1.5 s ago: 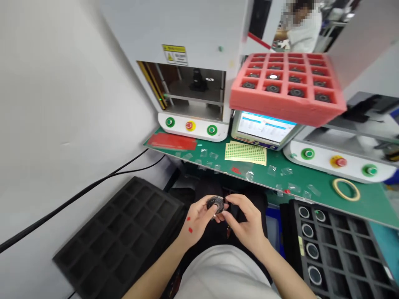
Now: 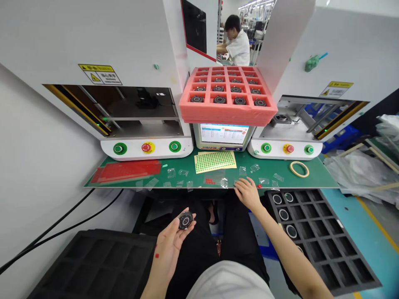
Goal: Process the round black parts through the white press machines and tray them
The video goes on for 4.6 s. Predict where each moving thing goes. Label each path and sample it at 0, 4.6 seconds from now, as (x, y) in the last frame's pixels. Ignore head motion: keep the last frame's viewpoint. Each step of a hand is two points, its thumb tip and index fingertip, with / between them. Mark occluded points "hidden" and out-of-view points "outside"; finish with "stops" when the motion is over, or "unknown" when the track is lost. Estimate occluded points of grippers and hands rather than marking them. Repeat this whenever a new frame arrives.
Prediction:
round black part with silver rim: (186, 220) (211, 166)
left hand: (179, 216)/(187, 210) (141, 249)/(141, 255)
right hand: (236, 187)/(233, 185) (225, 213)/(226, 216)

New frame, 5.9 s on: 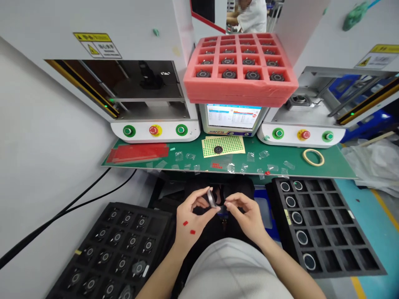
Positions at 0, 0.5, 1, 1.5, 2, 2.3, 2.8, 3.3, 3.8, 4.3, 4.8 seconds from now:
round black part with silver rim: (211, 199) (201, 186) (202, 187) (218, 216) (222, 222) (222, 223) (217, 223) (217, 218) (218, 221) (225, 222) (234, 224)
left hand: (218, 207)/(210, 189) (209, 189)/(198, 179) (209, 188)/(198, 183) (225, 240)/(222, 203) (230, 243)/(228, 209) (231, 244)/(229, 211) (223, 242)/(222, 204) (216, 212)/(226, 215) (220, 217)/(227, 221) (224, 224)/(233, 215) (228, 226)/(235, 211)
right hand: (226, 204)/(225, 205) (205, 224)/(205, 223) (209, 229)/(206, 233) (227, 226)/(231, 231) (227, 232)/(234, 236) (226, 234)/(234, 237) (227, 225)/(237, 224) (243, 214)/(245, 218) (224, 223)/(220, 207) (227, 221)/(220, 210) (228, 224)/(226, 218)

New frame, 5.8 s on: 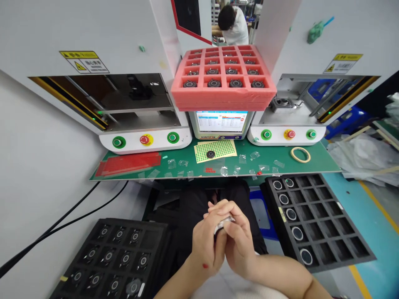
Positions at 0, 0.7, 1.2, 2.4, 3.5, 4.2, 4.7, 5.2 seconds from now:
round black part with silver rim: (211, 154) (211, 154) (211, 154) (211, 154) (211, 154) (198, 186) (200, 213) (211, 224)
round black part with silver rim: (223, 223) (188, 203) (210, 195) (217, 159) (220, 154) (227, 158) stops
left hand: (223, 227)/(229, 215) (192, 201)/(201, 207) (206, 204)/(206, 198) (202, 189)/(199, 209) (189, 198)/(187, 211) (190, 202)/(187, 188) (206, 227)/(191, 197) (213, 235)/(205, 206)
right hand: (224, 223)/(219, 219) (205, 172)/(203, 176) (210, 203)/(209, 198) (204, 207)/(198, 204) (214, 154)/(214, 154) (198, 193)/(204, 169) (207, 217)/(210, 193) (209, 225)/(214, 228)

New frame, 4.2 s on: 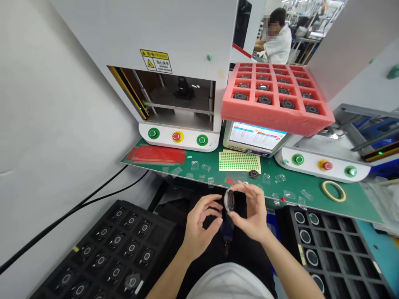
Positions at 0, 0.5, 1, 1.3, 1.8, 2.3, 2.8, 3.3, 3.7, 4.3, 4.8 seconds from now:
round black part with silver rim: (229, 201) (235, 235) (248, 253) (250, 255) (246, 253) (237, 229) (232, 241) (239, 244) (250, 249) (248, 260) (255, 284)
left hand: (220, 216)/(219, 200) (242, 255)/(236, 218) (251, 268)/(253, 234) (253, 270)/(257, 237) (249, 271)/(255, 241) (230, 222)/(249, 223) (237, 232)/(239, 239) (243, 245)/(250, 242) (250, 251)/(259, 240) (248, 242)/(257, 260) (254, 253)/(265, 268)
right hand: (230, 210)/(244, 187) (246, 244)/(255, 219) (255, 259)/(257, 263) (254, 261)/(258, 264) (252, 263)/(255, 251) (280, 242)/(275, 237) (266, 242)/(268, 242) (249, 245)/(240, 227) (256, 247)/(246, 234) (248, 288)/(266, 252) outside/(275, 277)

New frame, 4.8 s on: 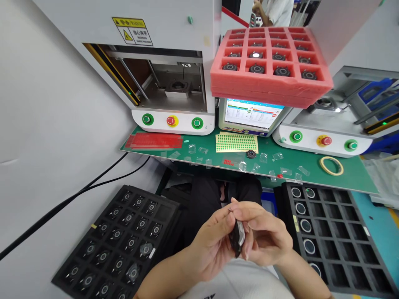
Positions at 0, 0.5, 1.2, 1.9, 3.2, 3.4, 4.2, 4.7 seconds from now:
round black part with silver rim: (237, 236) (242, 241) (241, 228) (239, 170) (233, 145) stops
left hand: (236, 211)/(248, 224) (239, 216)/(250, 233) (237, 209)/(249, 224) (223, 169)/(237, 175) (204, 193)/(203, 184) stops
right hand: (241, 255)/(252, 227) (252, 260)/(259, 236) (248, 249)/(258, 224) (232, 172)/(240, 162) (246, 155)/(246, 147) (246, 155)/(246, 148) (247, 156)/(249, 150) (247, 156)/(248, 150)

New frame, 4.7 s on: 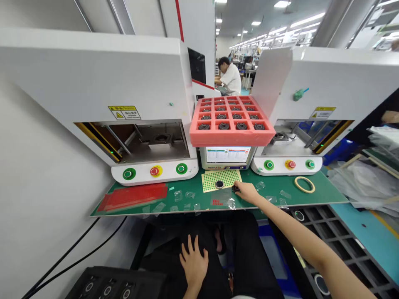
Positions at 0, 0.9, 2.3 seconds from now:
left hand: (200, 250)/(196, 237) (183, 242)/(187, 235) unknown
right hand: (235, 192)/(235, 186) (235, 188)/(234, 179) (285, 130)/(286, 129)

